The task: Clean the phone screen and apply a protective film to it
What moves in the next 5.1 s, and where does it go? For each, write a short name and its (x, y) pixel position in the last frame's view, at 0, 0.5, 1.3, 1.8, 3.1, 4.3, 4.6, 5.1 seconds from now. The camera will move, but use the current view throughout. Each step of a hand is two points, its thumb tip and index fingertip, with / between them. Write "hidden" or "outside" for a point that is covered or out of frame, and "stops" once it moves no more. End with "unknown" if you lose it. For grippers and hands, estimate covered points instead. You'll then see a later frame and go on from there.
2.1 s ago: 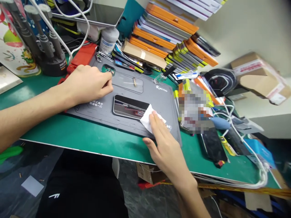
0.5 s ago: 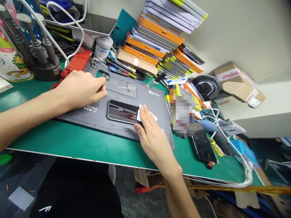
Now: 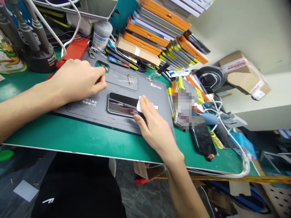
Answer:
white cleaning wipe: (144, 106) (145, 106) (141, 113) (140, 116) (122, 104) (128, 105) (144, 115) (147, 117)
left hand: (101, 79)/(96, 81) (101, 80)/(95, 84) (101, 81)/(95, 85) (101, 83)/(98, 86) (103, 80)/(100, 83) (101, 79)/(96, 81) (99, 82)/(94, 84) (96, 83)/(91, 85)
right hand: (134, 118)/(138, 98) (138, 119)/(140, 99) (132, 129)/(135, 104) (126, 134)/(132, 106) (107, 125)/(114, 97) (111, 124)/(117, 101) (131, 129)/(137, 104) (132, 130)/(141, 104)

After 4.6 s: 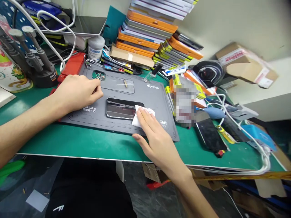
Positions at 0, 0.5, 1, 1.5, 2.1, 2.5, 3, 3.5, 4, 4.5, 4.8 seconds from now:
white cleaning wipe: (142, 116) (145, 117) (141, 115) (134, 117) (130, 114) (124, 114) (115, 114) (115, 113) (143, 108) (147, 116) (152, 117)
left hand: (96, 90)/(93, 92) (94, 91)/(90, 93) (95, 90)/(91, 93) (95, 91)/(92, 93) (95, 91)/(92, 93) (96, 90)/(92, 92) (96, 90)/(94, 92) (95, 90)/(91, 93) (94, 90)/(89, 92) (94, 86)/(91, 90) (103, 87)/(104, 68)
right hand: (131, 131)/(134, 106) (133, 131)/(138, 106) (130, 132)/(134, 106) (123, 135)/(129, 107) (115, 136)/(121, 106) (110, 136)/(113, 106) (98, 137)/(104, 107) (98, 130)/(106, 104) (130, 123)/(134, 101) (151, 121)/(139, 111) (159, 91)/(151, 81)

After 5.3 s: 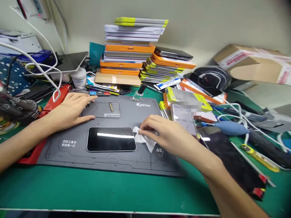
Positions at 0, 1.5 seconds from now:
white cleaning wipe: (145, 139) (150, 114)
clear glass screen protector: (102, 110) (115, 137)
left hand: (93, 115)/(95, 98) (99, 147)/(92, 136)
right hand: (140, 128)/(143, 132) (133, 149)/(129, 123)

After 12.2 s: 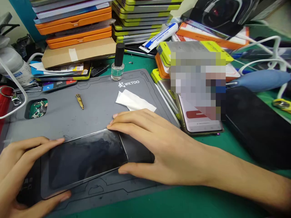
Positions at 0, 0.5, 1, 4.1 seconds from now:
clear glass screen protector: (84, 162) (91, 158) (90, 158) (87, 158)
right hand: (117, 166)/(108, 132) (117, 159)/(108, 131) (117, 165)/(109, 131) (110, 139)/(109, 135)

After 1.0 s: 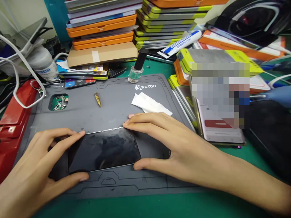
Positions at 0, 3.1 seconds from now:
right hand: (130, 161)/(124, 128) (127, 135)/(125, 131)

